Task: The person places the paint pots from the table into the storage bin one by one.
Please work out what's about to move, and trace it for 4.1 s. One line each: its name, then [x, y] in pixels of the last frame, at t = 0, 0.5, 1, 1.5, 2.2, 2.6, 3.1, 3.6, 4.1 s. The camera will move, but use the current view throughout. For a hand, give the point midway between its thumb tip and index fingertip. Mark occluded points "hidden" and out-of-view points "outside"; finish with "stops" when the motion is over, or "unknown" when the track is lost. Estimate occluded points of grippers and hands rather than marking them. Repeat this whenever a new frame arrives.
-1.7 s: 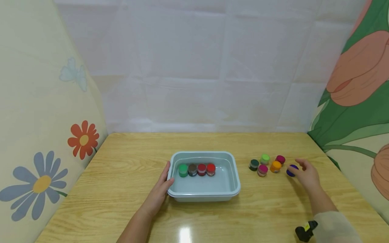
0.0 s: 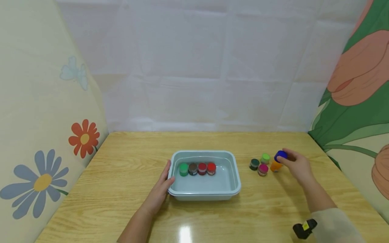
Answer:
blue paint pot: [280, 157] [263, 154] [246, 156] [226, 160] [202, 167] [192, 172] [185, 175] [184, 177] [183, 178]
right hand: [266, 151] [248, 149] [231, 152] [212, 156] [187, 164] [176, 169] [170, 174] stops

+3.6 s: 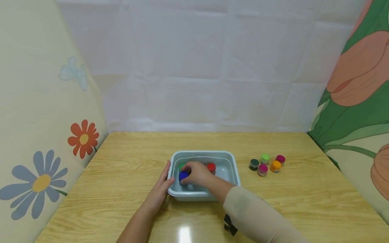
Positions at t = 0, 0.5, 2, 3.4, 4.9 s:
right hand: [168, 176] [169, 177] [208, 153] [249, 164] [244, 159]

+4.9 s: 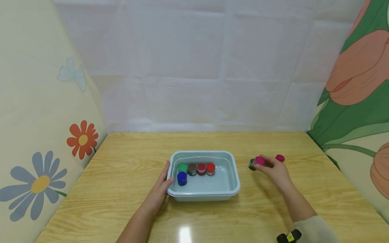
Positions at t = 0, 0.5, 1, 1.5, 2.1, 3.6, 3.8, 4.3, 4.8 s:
pink paint pot: [259, 162] [239, 159] [213, 167] [198, 172] [194, 177] stops
right hand: [244, 159] [224, 156] [199, 165] [184, 171] [179, 176] [186, 168] [193, 162] [220, 152] [238, 154]

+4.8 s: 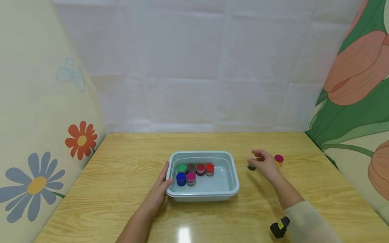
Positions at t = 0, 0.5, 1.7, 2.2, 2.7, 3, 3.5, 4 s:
dark green paint pot: [252, 166] [252, 166] [252, 162] [250, 157] [241, 154] [230, 156] [210, 162] [204, 172]
right hand: [237, 154] [239, 159] [238, 159] [236, 154] [227, 151] [215, 153] [196, 161] [189, 171]

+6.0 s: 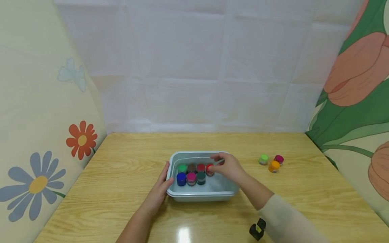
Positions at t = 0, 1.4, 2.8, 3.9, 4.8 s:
orange paint pot: [274, 166] [274, 166] [274, 165] [249, 155] [214, 164]
right hand: [198, 162] [258, 156] [259, 162] [235, 152] [200, 161]

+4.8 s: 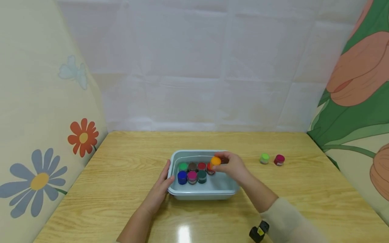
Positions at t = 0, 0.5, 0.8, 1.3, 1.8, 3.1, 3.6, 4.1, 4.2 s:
orange paint pot: [215, 163] [212, 169] [211, 172] [211, 175] stops
right hand: [201, 160] [197, 168] [196, 171] [196, 173] [196, 174] [228, 149] [254, 147] [266, 152] [267, 153]

